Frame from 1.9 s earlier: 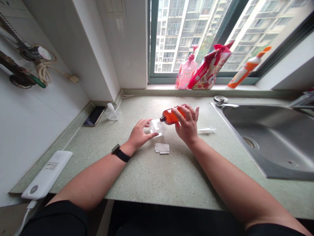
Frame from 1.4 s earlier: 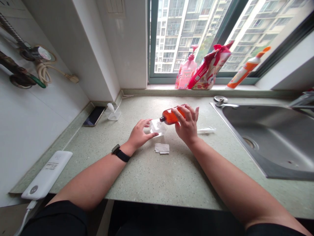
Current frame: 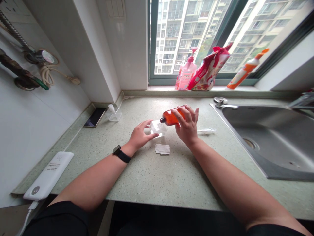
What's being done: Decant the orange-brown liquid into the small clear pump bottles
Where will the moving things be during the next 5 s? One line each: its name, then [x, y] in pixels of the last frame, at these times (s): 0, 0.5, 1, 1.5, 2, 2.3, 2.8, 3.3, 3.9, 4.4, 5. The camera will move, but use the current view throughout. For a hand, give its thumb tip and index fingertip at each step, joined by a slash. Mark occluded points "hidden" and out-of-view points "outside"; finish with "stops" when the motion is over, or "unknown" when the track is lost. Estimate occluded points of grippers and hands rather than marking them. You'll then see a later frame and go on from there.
orange-brown liquid bottle: [173, 117] [174, 116] [174, 117] [175, 117] [200, 108] [209, 109] [200, 113] stops
right hand: [179, 121]/[172, 109] [179, 121]/[172, 109] [178, 122]/[172, 109] [176, 122]/[175, 109] [190, 114]/[203, 103] [198, 112]/[210, 105] [192, 117]/[202, 109] [199, 110]/[199, 109] [167, 153]/[164, 149] stops

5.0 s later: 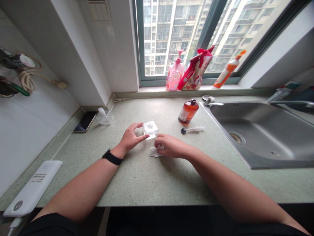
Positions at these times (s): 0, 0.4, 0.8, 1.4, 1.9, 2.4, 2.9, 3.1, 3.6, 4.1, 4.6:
folded white tissue: [156, 152] [162, 124] [158, 123] [153, 125] [152, 126] [153, 125] [159, 127] [159, 128] [159, 146] [158, 153] [158, 153]
right hand: [159, 151]/[157, 150] [162, 126]/[163, 126] [159, 125]/[154, 123] [156, 131]/[149, 126] [152, 134]/[148, 129] [155, 131]/[148, 127] [161, 131]/[153, 128] [161, 133]/[152, 130] [162, 144]/[154, 146] [161, 146]/[159, 144] [194, 127]/[193, 123]

